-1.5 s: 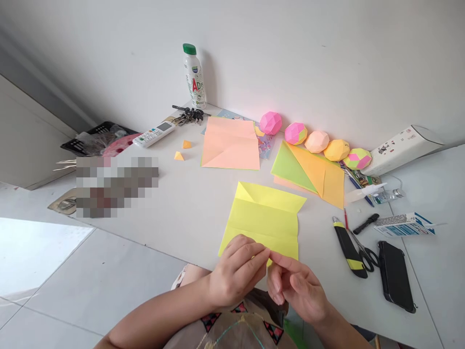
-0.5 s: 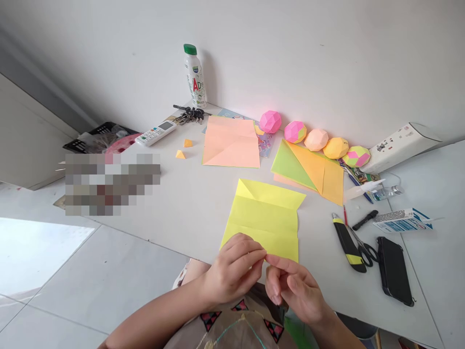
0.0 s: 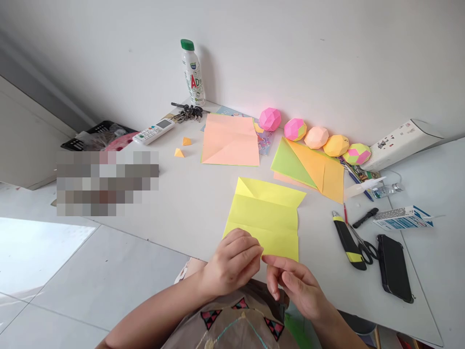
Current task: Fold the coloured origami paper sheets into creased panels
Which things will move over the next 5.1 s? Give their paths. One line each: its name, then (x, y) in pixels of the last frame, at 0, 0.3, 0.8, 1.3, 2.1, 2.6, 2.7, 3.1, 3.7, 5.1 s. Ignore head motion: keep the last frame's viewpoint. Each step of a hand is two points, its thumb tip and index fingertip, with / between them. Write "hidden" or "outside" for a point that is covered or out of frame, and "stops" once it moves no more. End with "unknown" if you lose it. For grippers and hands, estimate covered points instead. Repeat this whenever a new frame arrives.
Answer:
left hand: (257, 255)/(267, 253) (256, 253)/(266, 254) (254, 257)/(267, 260) (254, 258)/(263, 262) (252, 257)/(261, 261) (249, 254)/(259, 257) (248, 257)/(260, 260) (250, 259)/(257, 261) (248, 254)/(255, 259) (174, 203)/(185, 203)
right hand: (284, 273)/(265, 258) (282, 270)/(262, 260) (277, 272)/(258, 257) (274, 275)/(256, 261) (270, 271)/(255, 262) (269, 274)/(255, 264) (269, 273)/(254, 263) (266, 274)/(252, 261) (266, 275)/(252, 261) (268, 271)/(256, 268)

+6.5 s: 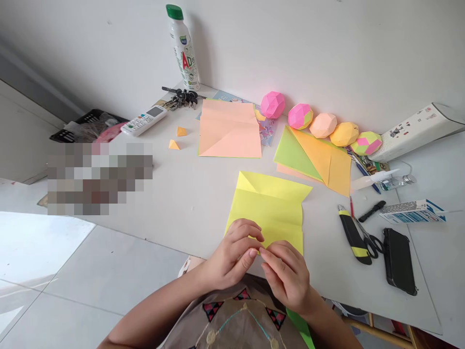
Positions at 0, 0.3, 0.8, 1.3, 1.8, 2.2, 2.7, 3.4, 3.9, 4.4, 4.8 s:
yellow origami paper sheet: (267, 212) (267, 212) (267, 212) (266, 215) (266, 216) (266, 214) (266, 215) (271, 203) (274, 208) (271, 213) (268, 222)
left hand: (254, 252)/(266, 252) (249, 247)/(262, 253) (219, 252)/(232, 246) (219, 258)/(226, 257) (217, 258)/(226, 260) (219, 259)/(232, 256) (228, 249)/(224, 218) (235, 211)/(234, 193) (239, 214)/(240, 198) (235, 220)/(241, 207) (229, 241)/(237, 222)
right hand: (270, 264)/(260, 250) (272, 255)/(262, 242) (253, 255)/(243, 250) (232, 268)/(229, 248) (306, 272)/(296, 267) (284, 251)/(279, 237) (271, 238)/(279, 236) (281, 205)/(292, 206) (263, 200)/(266, 194) (255, 211)/(262, 204) (263, 229)/(266, 219)

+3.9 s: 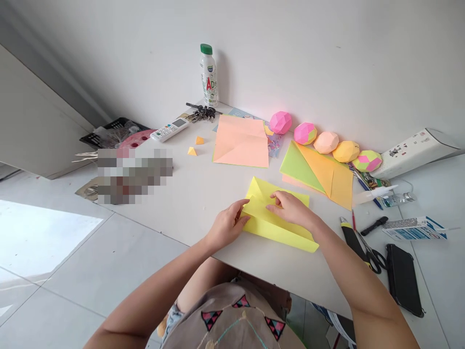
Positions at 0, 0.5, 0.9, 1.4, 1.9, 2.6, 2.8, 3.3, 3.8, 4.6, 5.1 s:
yellow origami paper sheet: (278, 215) (274, 218) (270, 226) (276, 223) (274, 222) (274, 221) (274, 221) (276, 224) (273, 224) (278, 213) (276, 214)
left hand: (246, 216)/(248, 203) (242, 222)/(248, 210) (235, 240)/(244, 222) (236, 228)/(244, 216) (258, 257)/(262, 242) (269, 283)/(264, 241) (268, 284)/(264, 242) (262, 282)/(263, 247) (262, 282)/(264, 247) (273, 271)/(269, 230) (270, 270)/(266, 232)
right hand: (268, 206)/(271, 201) (261, 215)/(267, 210) (267, 232)/(270, 224) (300, 249)/(308, 234) (294, 248)/(288, 238) (293, 249)/(289, 238) (294, 250)/(289, 238) (295, 244)/(296, 232) (254, 216)/(257, 213) (259, 204)/(262, 210) (255, 205)/(259, 210)

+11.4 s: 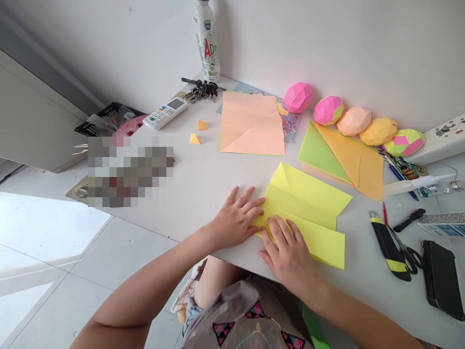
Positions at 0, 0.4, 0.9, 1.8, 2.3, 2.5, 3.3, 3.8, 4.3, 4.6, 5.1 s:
yellow origami paper sheet: (301, 214) (300, 214) (300, 216) (296, 214) (282, 210) (286, 210) (275, 213) (275, 213) (275, 211) (274, 212) (278, 212)
left hand: (261, 226)/(261, 215) (260, 226)/(260, 214) (252, 221)/(260, 214) (249, 234)/(255, 226) (284, 248)/(280, 244) (300, 250)/(314, 241) (299, 239)/(304, 230) (300, 240)/(315, 222) (299, 240)/(314, 222) (301, 240)/(311, 224) (308, 242)/(321, 225)
right hand: (261, 248)/(261, 230) (253, 253)/(255, 236) (260, 250)/(260, 237) (323, 267)/(334, 258) (339, 248)/(340, 236) (335, 240)/(328, 237) (322, 228)/(315, 225) (325, 230)/(313, 221) (326, 230)/(314, 220) (324, 230)/(314, 220) (329, 233)/(320, 225)

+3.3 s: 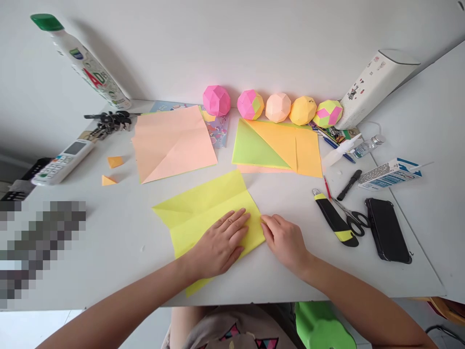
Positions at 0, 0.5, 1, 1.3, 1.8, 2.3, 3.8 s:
left hand: (241, 245)/(249, 232) (244, 245)/(255, 221) (244, 246)/(255, 221) (246, 244)/(255, 222) (253, 244)/(260, 222) (254, 246)/(261, 223) (255, 247)/(260, 225)
right hand: (265, 223)/(261, 221) (269, 224)/(259, 218) (269, 224)/(259, 217) (269, 224)/(260, 216) (273, 226)/(267, 219) (270, 231)/(276, 239) (268, 229)/(274, 236)

